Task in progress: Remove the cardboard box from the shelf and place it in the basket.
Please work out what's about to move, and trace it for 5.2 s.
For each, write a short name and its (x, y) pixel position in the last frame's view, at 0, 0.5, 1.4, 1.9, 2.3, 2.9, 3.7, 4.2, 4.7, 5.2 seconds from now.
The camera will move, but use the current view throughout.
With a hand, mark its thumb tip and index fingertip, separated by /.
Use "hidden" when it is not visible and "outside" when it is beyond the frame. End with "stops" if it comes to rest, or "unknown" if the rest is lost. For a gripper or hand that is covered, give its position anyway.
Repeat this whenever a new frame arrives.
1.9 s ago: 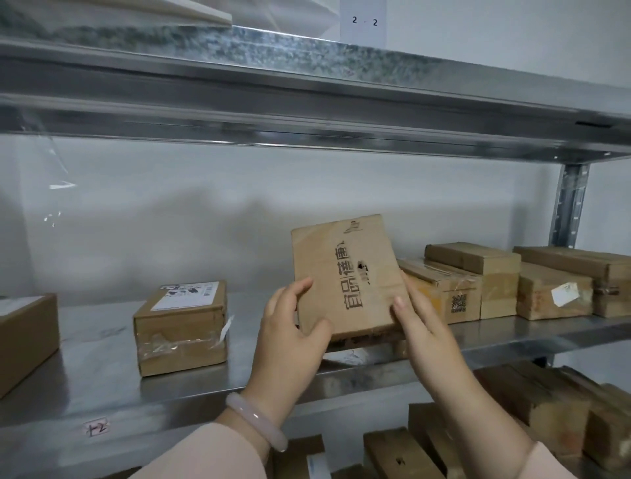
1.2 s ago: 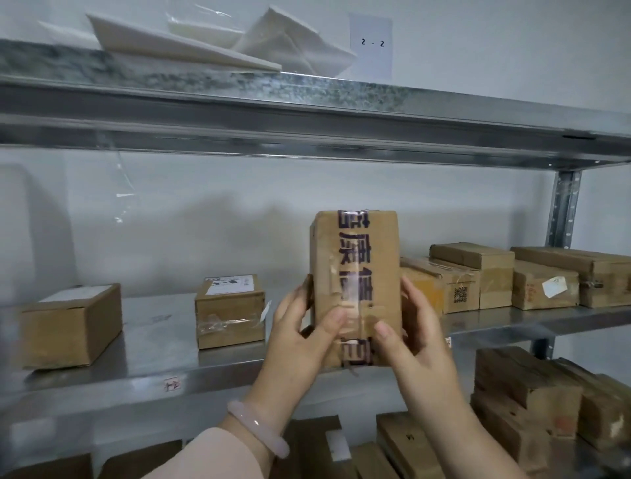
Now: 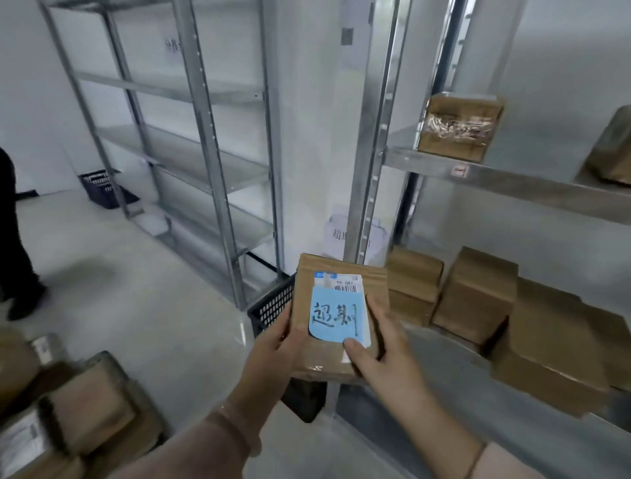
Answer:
cardboard box with purple Chinese print and blue note: (339, 318) (293, 268) (333, 286) (343, 302) (339, 305) (339, 305) hidden hidden hidden hidden
left hand: (307, 317)/(315, 301) (275, 273)/(272, 254) (323, 284)/(326, 275) (337, 301)/(338, 291) (322, 281)/(328, 271) (332, 308)/(348, 288) outside unknown
right hand: (346, 341)/(364, 293) (295, 283)/(308, 249) (318, 276)/(335, 262) (325, 288)/(343, 280) (315, 281)/(331, 271) (329, 324)/(352, 301) outside unknown

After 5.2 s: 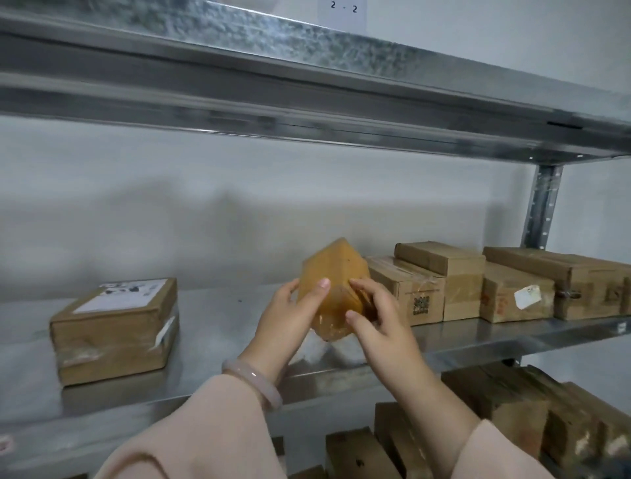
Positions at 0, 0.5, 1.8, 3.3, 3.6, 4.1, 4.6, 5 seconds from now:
small orange-taped box: (335, 288) (299, 278) (290, 310) stops
narrow cardboard box with QR code and blue note: (409, 289) (409, 289) (413, 284) (427, 275) (452, 314) outside hidden hidden
left hand: (330, 276)/(308, 274) (271, 287)/(284, 295) (418, 288)/(403, 264) (410, 295)/(381, 263) (439, 352)/(412, 299) outside unknown
right hand: (344, 309)/(348, 277) (298, 291)/(325, 262) (455, 297)/(451, 271) (450, 313)/(455, 266) (469, 374)/(486, 313) outside unknown

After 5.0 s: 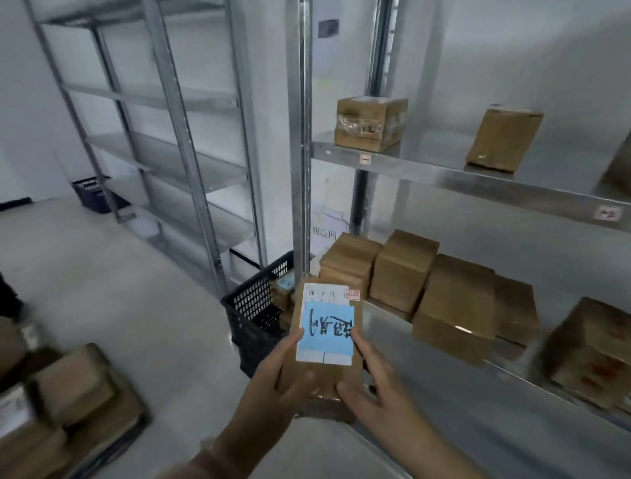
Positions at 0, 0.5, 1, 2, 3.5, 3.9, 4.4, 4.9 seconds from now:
narrow cardboard box with QR code and blue note: (325, 344) (269, 280) (256, 279) (264, 307) hidden hidden hidden hidden
left hand: (315, 373)/(309, 336) (256, 294)/(256, 273) (246, 286)/(248, 272) (256, 309)/(262, 302) (513, 373)/(553, 334) outside unknown
right hand: (335, 384)/(354, 325) (272, 295)/(281, 270) (262, 284)/(274, 270) (266, 291)/(274, 286) (509, 406)/(614, 385) outside unknown

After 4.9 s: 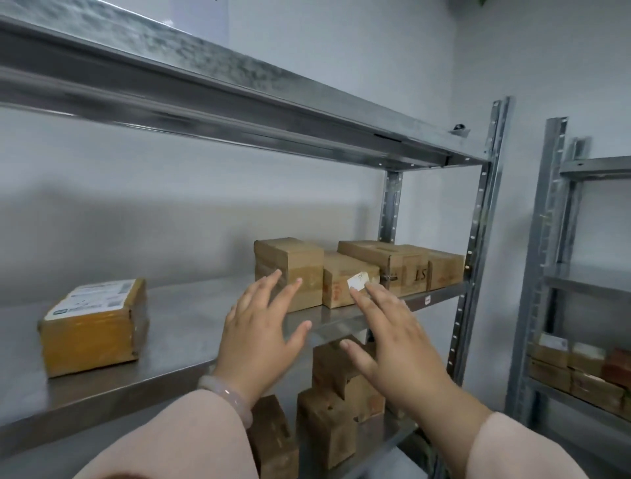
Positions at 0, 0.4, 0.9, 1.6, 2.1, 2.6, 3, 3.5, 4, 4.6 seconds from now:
tall taped cardboard box with white label: (291, 271) (291, 271) (286, 269) (257, 239) (259, 268) (255, 281) stops
flat brown box with white sticker and blue note: (349, 278) (349, 278) (349, 278) (349, 278) (349, 278) (349, 278) (355, 270) (364, 249) (367, 240) (361, 248)
left hand: (309, 319)/(298, 276) (309, 274)/(297, 245) (283, 253)/(274, 237) (241, 241)/(237, 245) (276, 252)/(252, 227) (303, 244)/(286, 215) (357, 277)/(337, 258) (367, 288)/(368, 259) (387, 259)/(336, 243) (337, 266)/(335, 248)
right hand: (341, 338)/(354, 281) (325, 298)/(335, 259) (310, 268)/(318, 239) (303, 236)/(296, 224) (284, 242)/(286, 227) (345, 248)/(339, 231) (379, 267)/(374, 249) (401, 257)/(384, 244) (396, 284)/(392, 243) (385, 273)/(390, 247)

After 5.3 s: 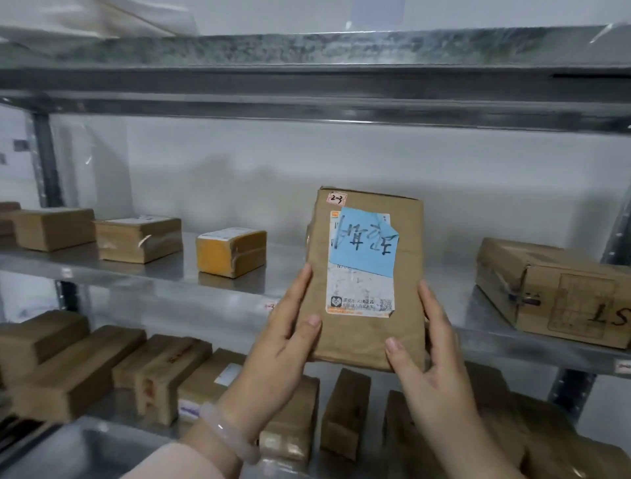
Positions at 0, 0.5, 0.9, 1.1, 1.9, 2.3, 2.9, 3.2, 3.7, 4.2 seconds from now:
flat brown box with white sticker and blue note: (365, 278) outside outside outside outside outside outside outside outside outside
left hand: (316, 311)/(302, 264) outside outside outside outside outside outside outside outside outside
right hand: (384, 343)/(424, 286) outside/(18, 400) outside outside outside outside outside outside outside outside

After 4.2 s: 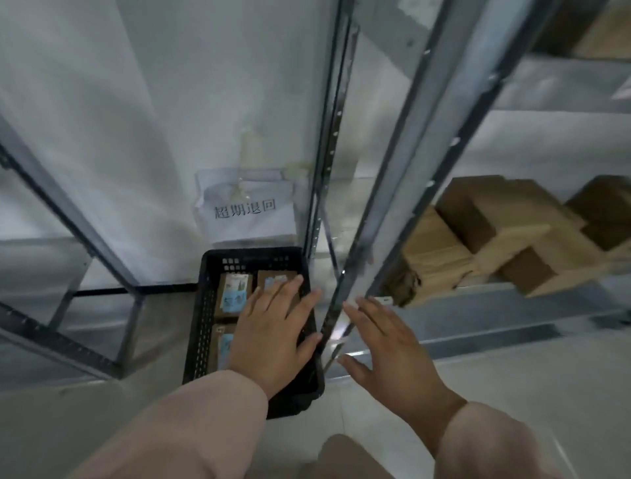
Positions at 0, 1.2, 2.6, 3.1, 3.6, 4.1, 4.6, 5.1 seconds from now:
left hand: (321, 336)/(318, 291) outside outside outside outside outside outside outside
right hand: (338, 357)/(346, 306) outside outside outside outside outside outside outside

